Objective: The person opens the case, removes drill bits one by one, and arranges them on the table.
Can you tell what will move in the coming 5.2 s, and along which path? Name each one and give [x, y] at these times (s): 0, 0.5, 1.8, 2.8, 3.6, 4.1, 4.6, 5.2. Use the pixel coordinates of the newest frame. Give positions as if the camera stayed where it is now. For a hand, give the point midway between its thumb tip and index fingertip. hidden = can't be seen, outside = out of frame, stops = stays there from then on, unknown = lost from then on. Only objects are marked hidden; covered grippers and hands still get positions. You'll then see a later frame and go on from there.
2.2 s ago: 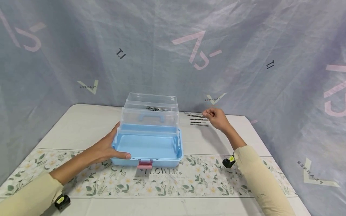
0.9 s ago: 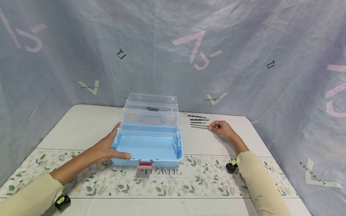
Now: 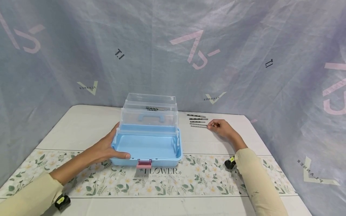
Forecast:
right hand: [209, 128] [209, 127] [196, 117] [167, 108] [164, 109] [166, 109] stops

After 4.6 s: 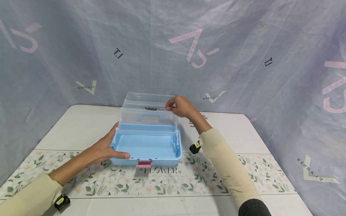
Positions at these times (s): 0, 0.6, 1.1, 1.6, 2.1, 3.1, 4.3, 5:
thin silver drill bit: [158, 109] [160, 107] [164, 106] [173, 108] [185, 108] [197, 123] [199, 130] [199, 129]
right hand: [166, 109] [168, 108] [172, 108] [183, 110] [194, 111] [206, 123] [208, 130] [208, 130]

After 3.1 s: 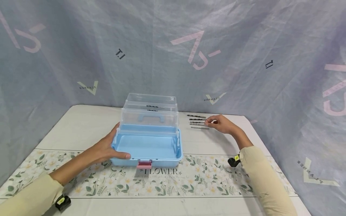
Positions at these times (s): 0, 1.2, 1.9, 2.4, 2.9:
right hand: [206, 125] [208, 132] [209, 132] [208, 132] [206, 128]

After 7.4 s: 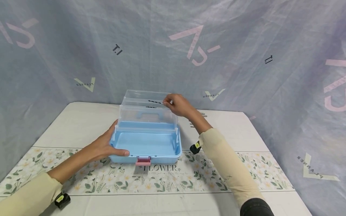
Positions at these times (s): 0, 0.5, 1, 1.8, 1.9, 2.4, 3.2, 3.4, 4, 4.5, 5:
black twist drill bit: [158, 103] [161, 104] [167, 104] [180, 106] [182, 106] [189, 112] [196, 127] [197, 130] stops
right hand: [164, 104] [167, 105] [174, 106] [188, 108] [189, 109] [196, 113] [203, 127] stops

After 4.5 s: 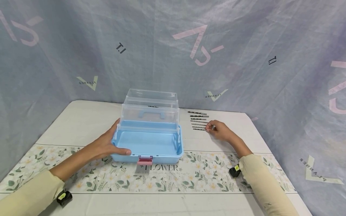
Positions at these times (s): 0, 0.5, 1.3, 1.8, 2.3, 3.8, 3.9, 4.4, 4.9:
short black twist drill bit: [155, 107] [155, 107] [155, 107] [155, 107] [155, 107] [156, 106] [156, 106] [158, 104] [162, 102]
right hand: [207, 130] [207, 129] [195, 117] [184, 107] [170, 102] [162, 107] [162, 107] [164, 105] [169, 105]

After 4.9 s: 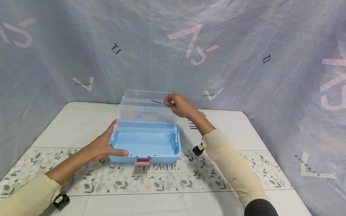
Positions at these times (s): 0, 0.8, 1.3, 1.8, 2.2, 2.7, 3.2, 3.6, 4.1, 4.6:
short black twist drill bit: [158, 102] [174, 102] [185, 106] [194, 116] [196, 126] [197, 131] stops
right hand: [166, 104] [180, 105] [192, 108] [199, 118] [202, 127] [203, 131] stops

